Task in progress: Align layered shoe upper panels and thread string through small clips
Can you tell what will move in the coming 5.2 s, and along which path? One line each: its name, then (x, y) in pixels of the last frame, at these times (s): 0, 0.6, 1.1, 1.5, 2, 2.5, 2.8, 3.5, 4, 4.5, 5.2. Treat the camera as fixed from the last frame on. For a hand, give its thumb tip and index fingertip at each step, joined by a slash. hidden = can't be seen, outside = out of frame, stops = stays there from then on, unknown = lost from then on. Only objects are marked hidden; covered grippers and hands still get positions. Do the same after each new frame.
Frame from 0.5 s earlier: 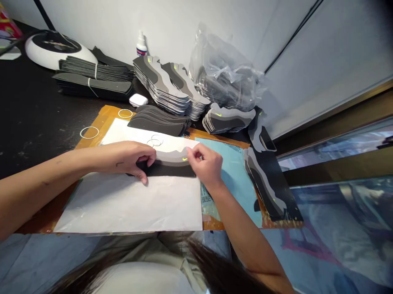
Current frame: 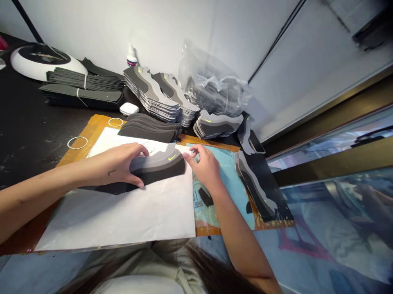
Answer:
grey and black layered shoe panel: (142, 170) (145, 172) (143, 176) (142, 182) (141, 182) (140, 181) (139, 178) (154, 164) (156, 157) (156, 155) (163, 177)
right hand: (183, 154)/(189, 153) (154, 180)/(159, 164) (184, 155)/(190, 169) (188, 158)/(199, 173) (191, 162)/(195, 175) (204, 155)/(191, 170) (190, 163)/(198, 174) (199, 143)/(196, 155) (159, 173)/(163, 181) (157, 173)/(167, 177) (180, 188)/(188, 184)

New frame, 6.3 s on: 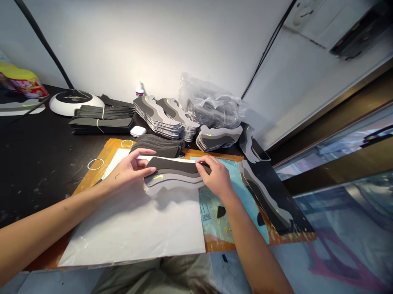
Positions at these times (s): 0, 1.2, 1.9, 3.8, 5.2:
grey and black layered shoe panel: (181, 172) (190, 191) (184, 203) stops
left hand: (158, 169)/(156, 156) (143, 212)/(162, 197) unknown
right hand: (198, 165)/(196, 165) (173, 204)/(170, 205) (175, 204)/(167, 197) (176, 202)/(162, 192) (175, 199)/(162, 194)

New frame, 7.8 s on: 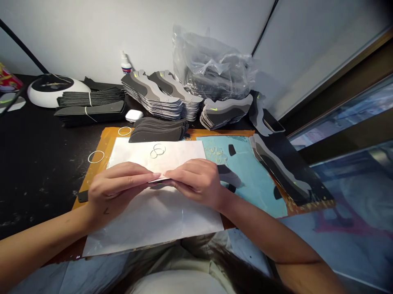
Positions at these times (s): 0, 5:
grey and black layered shoe panel: (187, 180) (232, 169)

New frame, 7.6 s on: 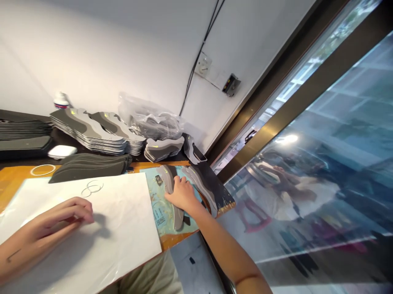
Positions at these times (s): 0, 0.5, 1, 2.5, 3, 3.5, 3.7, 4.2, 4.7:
grey and black layered shoe panel: (175, 198) (176, 193) (203, 188) (199, 187) stops
grey and black shoe panel with white backing: hidden hidden hidden hidden hidden hidden (104, 209) (96, 212) (98, 212)
right hand: (166, 194)/(175, 182) (173, 188)/(178, 174) (203, 183)/(204, 177) unknown

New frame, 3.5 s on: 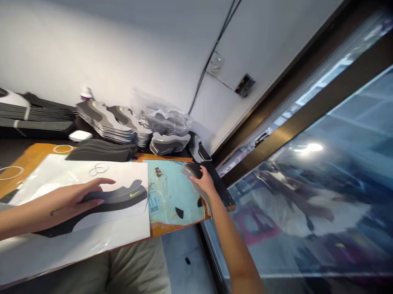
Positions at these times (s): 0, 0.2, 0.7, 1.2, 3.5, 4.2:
grey and black shoe panel with white backing: hidden (105, 187) (99, 189) (101, 189) (104, 195) (105, 196)
small white rubber band: (63, 149) (63, 149) (63, 149) (63, 149) (61, 150) (130, 159)
large white rubber band: (9, 172) (9, 172) (9, 172) (9, 172) hidden (130, 159)
right hand: (192, 176)/(200, 166) (192, 176)/(200, 165) (189, 175)/(198, 166) (166, 159)/(169, 150) (134, 176)/(129, 176) (136, 164)/(129, 159)

